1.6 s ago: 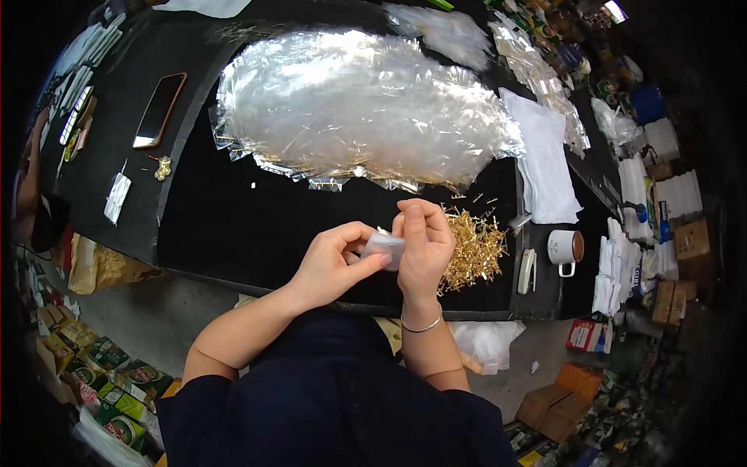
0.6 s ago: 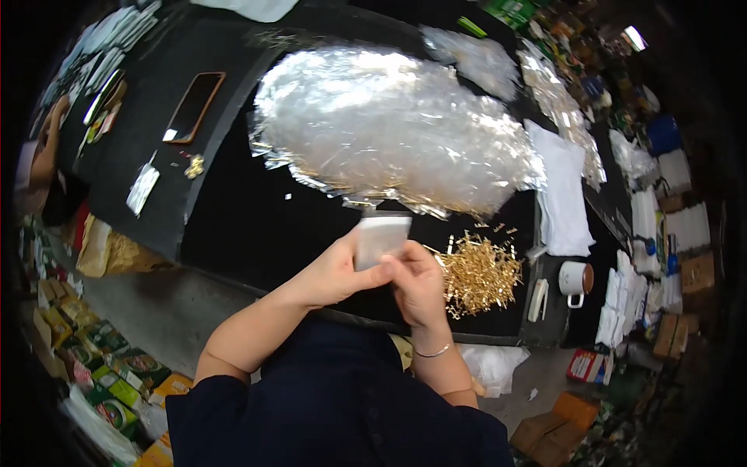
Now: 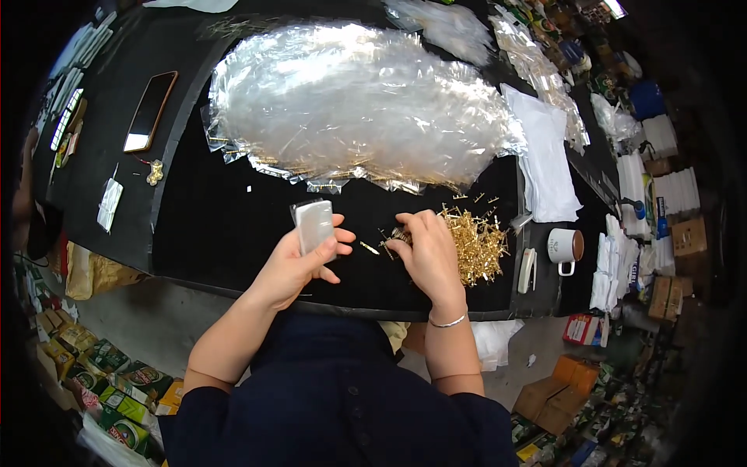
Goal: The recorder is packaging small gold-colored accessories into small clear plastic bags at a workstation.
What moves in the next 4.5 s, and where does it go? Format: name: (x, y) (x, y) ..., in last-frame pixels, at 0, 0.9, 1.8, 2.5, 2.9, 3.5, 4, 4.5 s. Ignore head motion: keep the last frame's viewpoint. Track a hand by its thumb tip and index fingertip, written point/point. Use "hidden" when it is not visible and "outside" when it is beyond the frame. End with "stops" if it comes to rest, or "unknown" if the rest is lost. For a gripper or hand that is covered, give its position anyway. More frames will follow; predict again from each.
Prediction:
stack of small clear plastic bags: (313, 225) (306, 227) (329, 236) (332, 236) (313, 232) (307, 235) (310, 237) (315, 234)
small clear plastic bag: hidden (347, 237) (362, 253) (370, 246) (371, 204) (372, 192) hidden hidden
small gold accessory: hidden (381, 233) hidden (374, 240) (370, 212) hidden hidden hidden
left hand: (329, 228)/(341, 220) (342, 239)/(338, 234) (361, 259)/(358, 249) (362, 254)/(365, 241) (330, 234)/(342, 232) (346, 247)/(342, 248) (340, 245)/(342, 244) (349, 250)/(344, 238)

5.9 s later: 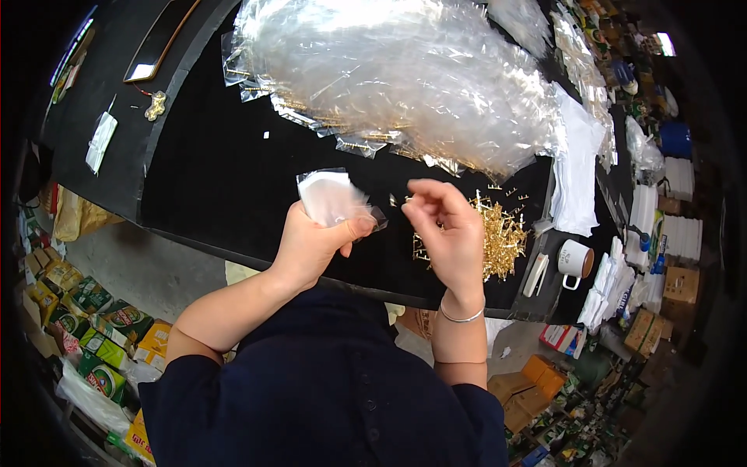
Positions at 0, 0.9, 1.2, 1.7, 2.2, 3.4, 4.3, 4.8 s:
stack of small clear plastic bags: (328, 196) (310, 189) (315, 193) (332, 194) (359, 206) (346, 199) (354, 204) (357, 207)
small clear plastic bag: (370, 218) (392, 154) (390, 155) hidden hidden hidden hidden hidden
small clear plastic bag: hidden hidden (362, 209) (373, 216) (392, 227) hidden hidden hidden
small clear plastic bag: hidden hidden hidden hidden hidden (390, 222) (391, 227) (412, 218)
left hand: (370, 217)/(362, 210) (335, 194)/(342, 191) (354, 203)/(354, 201) (373, 215)/(365, 204) (393, 230)/(393, 217) (388, 222)/(383, 215) (393, 226)/(389, 222) (388, 227)/(385, 208)
right hand: (402, 211)/(408, 202) (420, 171)/(425, 151) (386, 204)/(388, 192) (406, 206)/(409, 194) (406, 239)/(411, 229) (420, 237)/(427, 221) (423, 228)/(429, 219) (419, 229)/(424, 214)

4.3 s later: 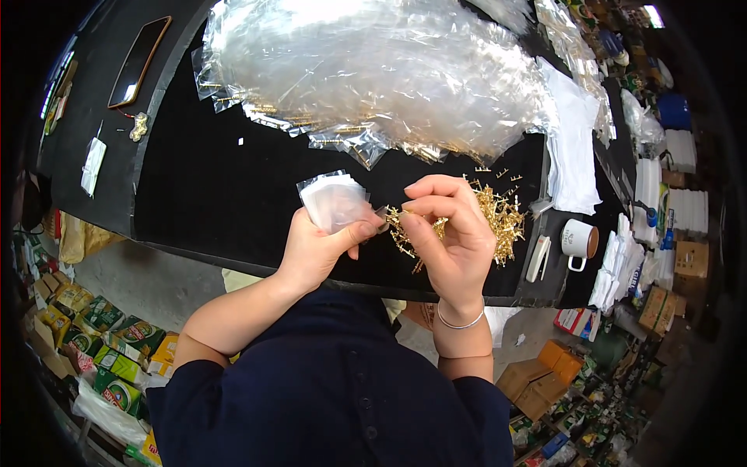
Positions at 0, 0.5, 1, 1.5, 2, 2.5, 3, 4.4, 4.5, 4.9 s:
stack of small clear plastic bags: (333, 200) (336, 202) (315, 199) (335, 201) (303, 189) (310, 200) (320, 199) (290, 198) (267, 191) (293, 200)
small clear plastic bag: (372, 219) (391, 209) hidden hidden hidden hidden hidden hidden hidden hidden
small clear plastic bag: hidden hidden (367, 215) (371, 215) (396, 148) hidden hidden hidden hidden hidden
small clear plastic bag: hidden hidden hidden hidden hidden hidden hidden (346, 192) (348, 169) hidden
left hand: (373, 219)/(371, 215) (369, 220)/(366, 201) (358, 209)/(357, 207) (371, 222)/(369, 212) (331, 198)/(335, 188) (352, 217)/(348, 208) (355, 218)/(357, 205) (326, 203)/(332, 192) (300, 192)/(311, 181) (335, 207)/(334, 200)
right hand: (401, 218)/(406, 208) (401, 220)/(403, 203) (394, 216)/(396, 203) (377, 219)/(378, 199) (411, 177)/(413, 151) (389, 209)/(381, 196) (371, 221)/(371, 211) (366, 197)/(364, 166) (374, 180)/(375, 147) (393, 218)/(395, 207)

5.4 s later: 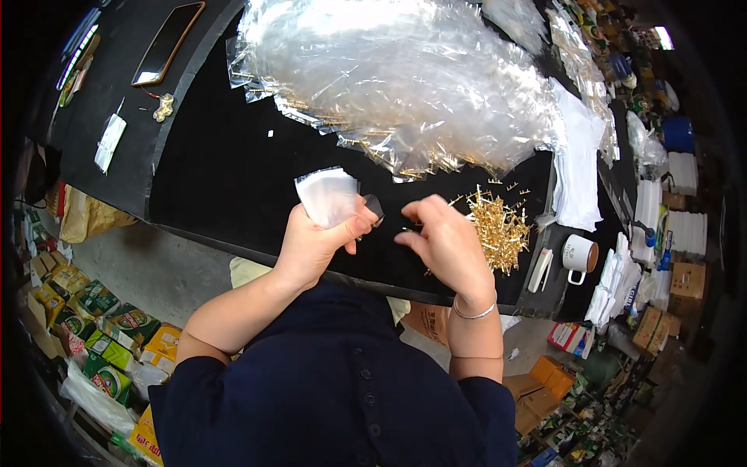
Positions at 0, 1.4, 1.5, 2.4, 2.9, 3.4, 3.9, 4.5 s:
stack of small clear plastic bags: (327, 195) (323, 196) (324, 196) (324, 192) (337, 198) (295, 201) (305, 201) (306, 201)
small clear plastic bag: hidden hidden hidden (360, 196) (376, 214) (341, 215) (348, 218) (348, 218)
left hand: (369, 216)/(361, 202) (362, 209)/(361, 207) (365, 212)/(363, 209) (353, 203)/(355, 198) (376, 221)/(371, 214) (339, 221)/(334, 206) (342, 225)/(338, 210) (343, 223)/(340, 208)
right hand: (408, 221)/(412, 209) (412, 220)/(404, 203) (410, 214)/(402, 199) (428, 212)/(430, 195) (418, 218)/(420, 212) (396, 201)/(402, 192) (380, 192)/(381, 181) (390, 185)/(385, 174)

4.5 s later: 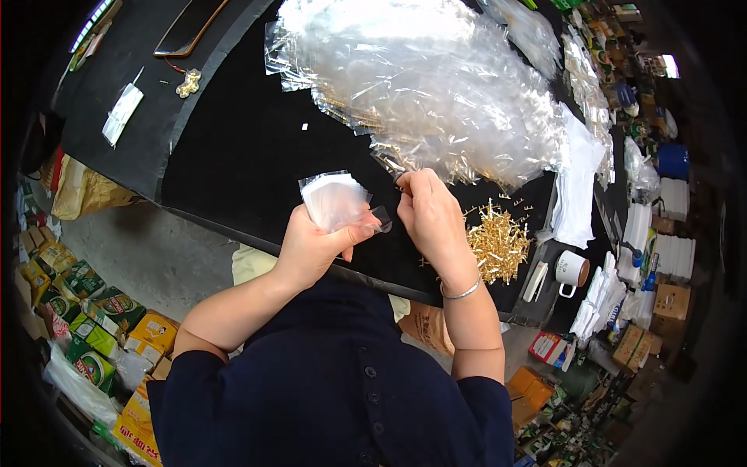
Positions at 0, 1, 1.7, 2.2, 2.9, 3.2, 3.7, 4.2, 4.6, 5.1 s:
stack of small clear plastic bags: (334, 200) (302, 184) (466, 152) (439, 155) (380, 184) (383, 184) (365, 171) (378, 181) (384, 187) (363, 177)
small clear plastic bag: (375, 221) (384, 152) hidden hidden hidden hidden hidden hidden hidden hidden
small clear plastic bag: hidden hidden hidden hidden (411, 205) (420, 203) (454, 158) hidden hidden hidden
left hand: (371, 225)/(367, 210) (321, 187)/(336, 189) (475, 165)/(475, 167) (457, 167)/(450, 179) (415, 208)/(406, 198) (418, 212)/(410, 199) (393, 188)/(391, 178) (412, 206)/(407, 199) (416, 210)/(412, 198) (392, 191)/(391, 186)
right hand: (411, 192)/(409, 181) (408, 171)/(415, 154) (489, 226)/(508, 212) (465, 227)/(475, 215) (452, 203)/(452, 192) (444, 207)/(450, 188) (465, 176)/(471, 155) (451, 197)/(453, 182) (437, 205)/(440, 195) (438, 189)/(443, 173)

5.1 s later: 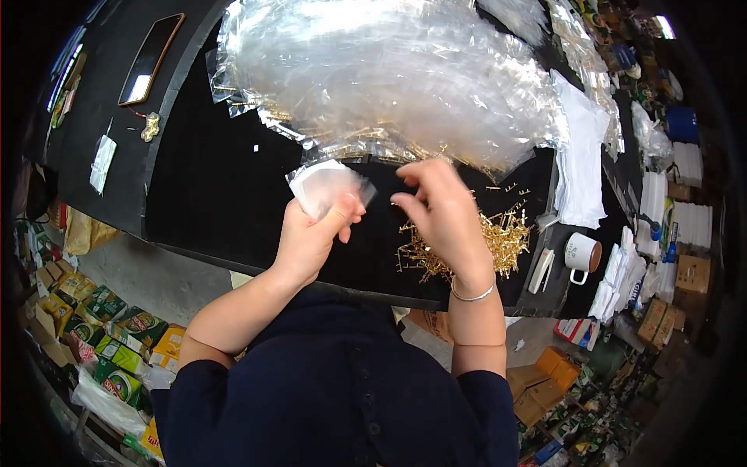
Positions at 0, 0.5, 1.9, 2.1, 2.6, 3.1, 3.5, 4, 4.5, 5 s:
stack of small clear plastic bags: (323, 188) (333, 193) (325, 203) (300, 203) (282, 206) (301, 202) (282, 199) (308, 205) (305, 201) (314, 213)
small clear plastic bag: (361, 190) (375, 213) hidden hidden hidden hidden hidden hidden hidden hidden
small clear plastic bag: hidden hidden (357, 214) (360, 197) hidden hidden hidden hidden hidden hidden
small clear plastic bag: hidden hidden hidden hidden hidden hidden (319, 196) (356, 220) (396, 178) hidden
left hand: (353, 198)/(356, 192) (374, 212)/(373, 203) (363, 220)/(363, 210) (339, 211)/(341, 200) (325, 212)/(325, 205) (337, 216)/(339, 201) (306, 202)/(312, 194) (348, 222)/(346, 211) (340, 206)/(346, 196) (348, 220)/(351, 221)
right hand: (407, 188)/(408, 171) (403, 201)/(400, 192) (374, 217)/(373, 204) (377, 200)/(377, 182) (357, 194)/(348, 182) (344, 219)/(339, 204) (385, 200)/(382, 177) (380, 209)/(379, 202) (409, 189)/(415, 157) (409, 252)/(411, 232)

